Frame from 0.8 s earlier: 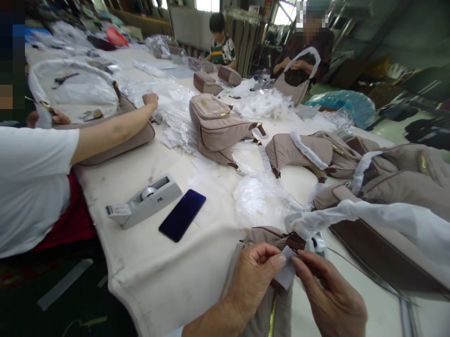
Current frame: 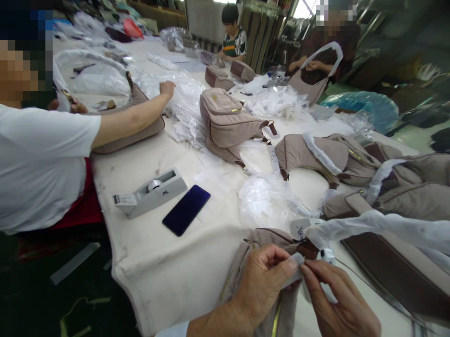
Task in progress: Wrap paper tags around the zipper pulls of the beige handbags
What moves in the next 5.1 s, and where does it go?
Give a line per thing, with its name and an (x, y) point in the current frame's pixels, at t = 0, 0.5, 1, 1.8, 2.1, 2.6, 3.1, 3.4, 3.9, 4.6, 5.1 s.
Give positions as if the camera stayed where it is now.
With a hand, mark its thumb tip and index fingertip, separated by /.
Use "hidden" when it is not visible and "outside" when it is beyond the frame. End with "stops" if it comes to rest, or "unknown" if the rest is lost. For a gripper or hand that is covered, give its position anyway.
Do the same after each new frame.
beige handbag with wrapped strap: (271, 292) (265, 286) (270, 287) (273, 291) (273, 291) (280, 292) (284, 293) (279, 301) (263, 313) (264, 316) (269, 319)
white paper tag: (294, 268) (299, 264) (290, 262) (284, 256) (281, 255) (287, 264) (285, 268) (292, 268) stops
left hand: (299, 260)/(296, 267) (300, 261)/(305, 267) (296, 260)/(299, 269) (285, 260)/(290, 264) (283, 256)/(283, 254) (284, 264)/(292, 266) (281, 251)/(285, 259) (298, 268)/(289, 271) (293, 276)/(291, 280) (295, 274)/(292, 277) (295, 273)/(291, 276)
right hand: (305, 271)/(305, 266) (318, 275)/(304, 255) (306, 268)/(293, 255) (296, 257)/(294, 267) (295, 258)/(295, 269) (320, 276)/(295, 259) (314, 273)/(294, 256) (316, 278)/(296, 261) (351, 291)/(345, 293) (369, 335)/outside (344, 323)/outside

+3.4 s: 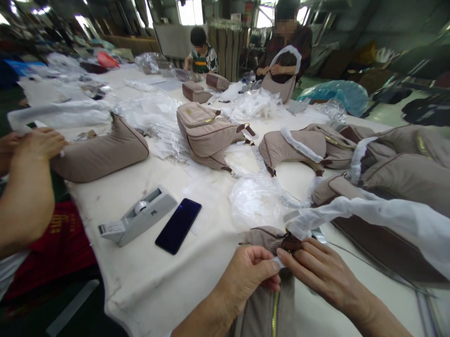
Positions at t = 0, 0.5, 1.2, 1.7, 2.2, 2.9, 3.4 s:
beige handbag with wrapped strap: (267, 300) (256, 316) (257, 319) (261, 320) (263, 312) (260, 307) (258, 303)
white paper tag: (277, 263) (280, 267) (280, 264) (281, 264) (283, 268) (283, 268) (287, 277)
left hand: (282, 262)/(276, 267) (279, 271)/(279, 275) (281, 268)/(280, 272) (281, 267)/(280, 271) (285, 271)/(284, 277) (283, 271)/(284, 278) (284, 274)/(282, 287)
right hand: (299, 268)/(280, 255) (344, 274)/(342, 277) (369, 315)/(371, 323) (346, 309)/(358, 328) (313, 299)/(318, 310) (287, 267)/(305, 291) (291, 284)/(293, 289)

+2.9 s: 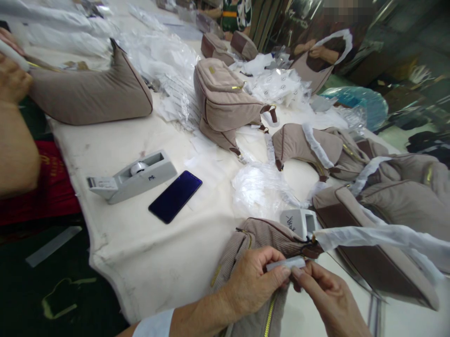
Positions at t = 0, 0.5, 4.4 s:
beige handbag with wrapped strap: (257, 295) (255, 290) (250, 279)
left hand: (289, 269)/(287, 274) (293, 273)/(284, 283) (227, 250)/(226, 240)
right hand: (293, 265)/(303, 289) (291, 280)/(288, 283) unknown

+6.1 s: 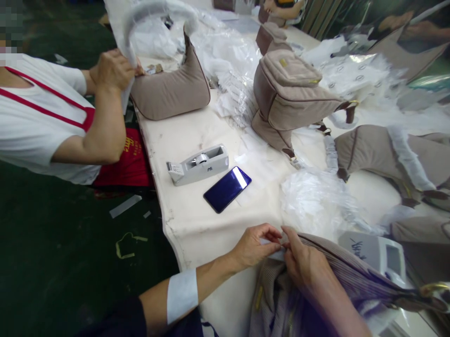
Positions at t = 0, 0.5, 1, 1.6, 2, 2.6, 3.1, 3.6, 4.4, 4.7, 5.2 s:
beige handbag with wrapped strap: (309, 290) (304, 283) (297, 279) (298, 277) (289, 274) (291, 273) (293, 274) (295, 276) (305, 288) (315, 311) (317, 322)
white paper tag: (274, 247) (279, 249) (273, 241) (269, 236) (247, 234) (255, 234) (256, 233) (259, 237) (266, 249) (279, 253) (271, 257)
left hand: (281, 247)/(281, 237) (283, 242)/(276, 244) (274, 229)/(272, 227) (273, 237)/(274, 239) (253, 237)/(253, 234) (260, 240)/(259, 238) (260, 237)/(262, 235) (262, 240)/(263, 237) (271, 252)/(266, 254) (281, 255)/(271, 258) (278, 259)/(270, 262)
right hand: (288, 249)/(281, 229) (298, 239)/(288, 220) (282, 237)/(274, 226) (278, 240)/(274, 232) (258, 236)/(259, 246) (264, 237)/(264, 245) (268, 236)/(268, 244) (275, 247)/(269, 254) (276, 256)/(269, 256) (295, 276)/(283, 258) outside

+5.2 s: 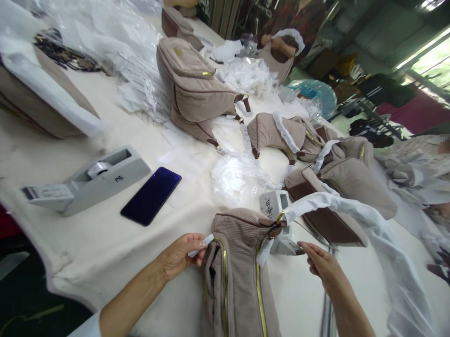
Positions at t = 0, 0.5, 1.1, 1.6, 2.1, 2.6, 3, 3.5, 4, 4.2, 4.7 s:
beige handbag with wrapped strap: (240, 276) (240, 274) (240, 274) (242, 267) (232, 265) (230, 264) (228, 264) (232, 267) (231, 261) stops
white paper tag: (202, 244) (201, 244) (201, 244) (209, 241) (213, 243) (209, 248) (206, 249) (208, 250) (208, 250) (208, 250) (212, 253)
left hand: (208, 243)/(204, 249) (207, 242)/(202, 248) (207, 242)/(204, 248) (211, 243)/(208, 248) (214, 245)/(215, 249) (205, 253)/(211, 255) (202, 254)/(208, 256) (206, 245)/(207, 253) (209, 255)/(210, 260) (208, 255)/(211, 257) (210, 258)/(213, 262)
right hand: (301, 244)/(300, 246) (303, 245)/(307, 250) (303, 263)/(304, 267) unknown

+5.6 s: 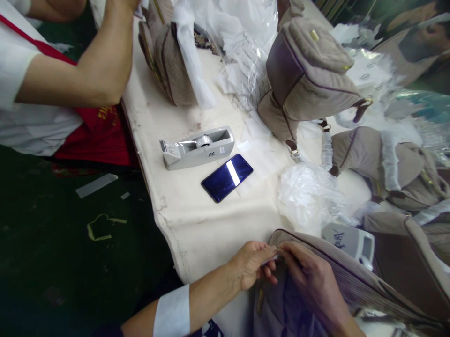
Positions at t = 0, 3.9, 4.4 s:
beige handbag with wrapped strap: (309, 288) (338, 105) (338, 105)

